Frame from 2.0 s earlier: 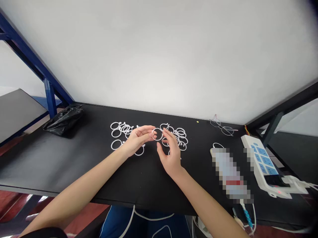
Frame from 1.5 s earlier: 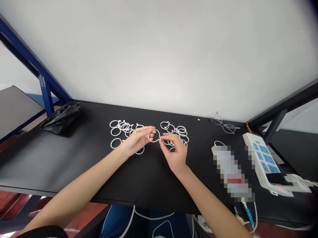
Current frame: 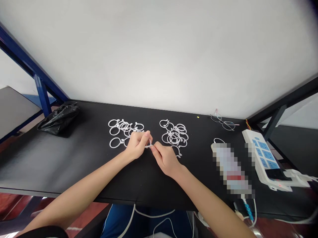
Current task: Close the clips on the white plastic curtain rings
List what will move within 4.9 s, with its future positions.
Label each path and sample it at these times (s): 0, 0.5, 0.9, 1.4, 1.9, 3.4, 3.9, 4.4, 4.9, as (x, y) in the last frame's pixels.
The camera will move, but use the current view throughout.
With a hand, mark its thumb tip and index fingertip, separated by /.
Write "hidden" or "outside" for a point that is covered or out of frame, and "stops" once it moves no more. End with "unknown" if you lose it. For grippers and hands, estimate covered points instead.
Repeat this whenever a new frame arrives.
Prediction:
white plastic curtain ring: (149, 142) (149, 143) (149, 143) (149, 143) (150, 142) (147, 140) (144, 139) (143, 140) (143, 149)
left hand: (149, 131)/(151, 145) (150, 131)/(151, 146) (150, 131)/(151, 146) (150, 131)/(151, 146) (153, 131)/(153, 144) (150, 138)/(148, 140) (147, 137)/(147, 139) (148, 138)/(146, 139) (152, 140)/(146, 140)
right hand: (153, 147)/(157, 156) (153, 148)/(157, 156) (153, 148)/(157, 157) (153, 148)/(158, 157) (154, 146)/(157, 154) (163, 146)/(154, 144) (177, 131)/(175, 132) (179, 132)/(179, 129) (174, 135)/(175, 131)

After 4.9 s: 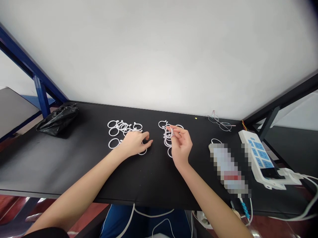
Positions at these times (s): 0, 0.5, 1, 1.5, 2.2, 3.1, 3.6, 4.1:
white plastic curtain ring: (169, 131) (159, 138) (159, 139) (158, 136) (157, 137) (150, 138) (149, 138) (149, 141)
left hand: (151, 140)/(145, 140) (158, 147)/(155, 142) (157, 145)/(152, 147) (156, 141)/(154, 141) (154, 142)/(153, 137) (150, 132)/(154, 132) (150, 133)/(155, 134) (154, 131)/(154, 142)
right hand: (173, 135)/(173, 132) (163, 137)/(165, 133) (161, 138)/(162, 134) (162, 137)/(159, 134) (158, 141)/(152, 143) (152, 142)/(152, 148) (151, 144)/(151, 148) (150, 145)/(151, 151)

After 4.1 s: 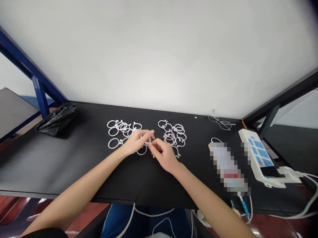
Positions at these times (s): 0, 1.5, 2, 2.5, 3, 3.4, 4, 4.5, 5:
white plastic curtain ring: (148, 141) (147, 142) (125, 130) hidden hidden hidden hidden hidden hidden
white plastic curtain ring: (162, 124) (162, 124) (162, 124) (162, 124) (162, 124) (162, 124) (162, 124) (166, 123) (173, 120)
left hand: (153, 131)/(153, 142) (151, 132)/(149, 143) (131, 129)/(127, 130) (130, 134)/(129, 134) (149, 141)/(152, 140) (139, 143)/(156, 139) (140, 137)/(150, 137) (141, 136)/(149, 137) (143, 135)/(149, 138)
right hand: (149, 145)/(151, 151) (150, 148)/(154, 156) (150, 151)/(160, 158) (150, 152)/(159, 158) (153, 151)/(162, 158) (157, 146)/(165, 155) (174, 120)/(171, 119) (168, 122)/(166, 122) (178, 120)/(180, 122)

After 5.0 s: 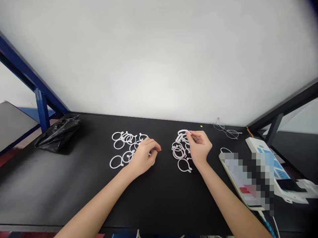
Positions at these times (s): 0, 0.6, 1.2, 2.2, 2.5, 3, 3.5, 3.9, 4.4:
white plastic curtain ring: (183, 132) (178, 138) (177, 139) (169, 150) (174, 150) (171, 145) (183, 140) (182, 141) (170, 151)
white plastic curtain ring: hidden (173, 141) (174, 144) (170, 158) (165, 154) (159, 147) (165, 160) (168, 163) hidden
left hand: (153, 150)/(160, 153) (156, 150)/(161, 152) (159, 150)/(164, 142) (169, 155)/(170, 153) (166, 150)/(164, 153) (159, 141)/(158, 145) (169, 156)/(168, 159) (173, 166)/(175, 167) (175, 164)/(171, 145)
right hand: (188, 132)/(189, 134) (182, 138)/(184, 140) (179, 139)/(183, 141) (170, 150)/(176, 150) (173, 147)/(179, 147) (172, 147)/(179, 148) (181, 138)/(187, 142) (181, 139)/(186, 142) (168, 149)/(172, 156)

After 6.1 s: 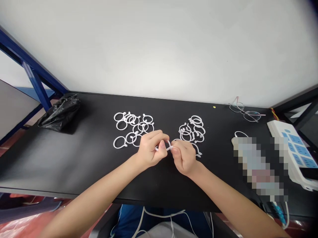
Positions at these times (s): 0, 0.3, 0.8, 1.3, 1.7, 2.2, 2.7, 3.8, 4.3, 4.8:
white plastic curtain ring: (165, 145) (167, 140) (163, 131) (151, 123) hidden hidden hidden hidden hidden hidden
left hand: (166, 140)/(169, 146) (173, 140)/(173, 136) (172, 134)/(166, 130) (156, 124)/(156, 127) (154, 123)/(155, 126) (178, 153)/(178, 150) (178, 159)/(180, 159) (182, 156)/(181, 158) (182, 158)/(182, 161) (184, 168)/(177, 151)
right hand: (174, 148)/(173, 158) (176, 141)/(178, 153) (190, 128)/(192, 142) (190, 127)/(193, 142) (189, 127)/(193, 140) (186, 126)/(192, 139) (186, 126)/(193, 139) (200, 138)/(195, 149) (196, 148)/(192, 155) (194, 153)/(189, 161)

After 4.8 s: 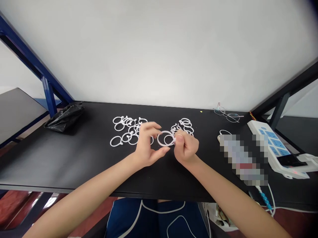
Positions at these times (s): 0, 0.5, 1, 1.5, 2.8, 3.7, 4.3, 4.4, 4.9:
white plastic curtain ring: (165, 138) (163, 143) (162, 144) (160, 143) (145, 129) hidden hidden hidden hidden
white plastic curtain ring: (169, 140) (169, 140) (169, 140) (169, 140) (169, 140) (164, 137) (165, 138) (164, 138) (157, 124)
left hand: (169, 147)/(163, 134) (162, 141)/(164, 143) (162, 141)/(164, 144) (163, 140)/(164, 144) (152, 131)/(146, 129) (161, 135)/(160, 135) (166, 141)/(162, 142) (166, 140)/(162, 142) (161, 125)/(153, 126)
right hand: (177, 136)/(176, 146) (175, 141)/(176, 150) (169, 145)/(170, 152) (170, 144)/(167, 151) (165, 137)/(166, 135) (170, 131)/(168, 131) (165, 131)/(168, 133) (165, 130)/(169, 133) (164, 130)/(165, 127)

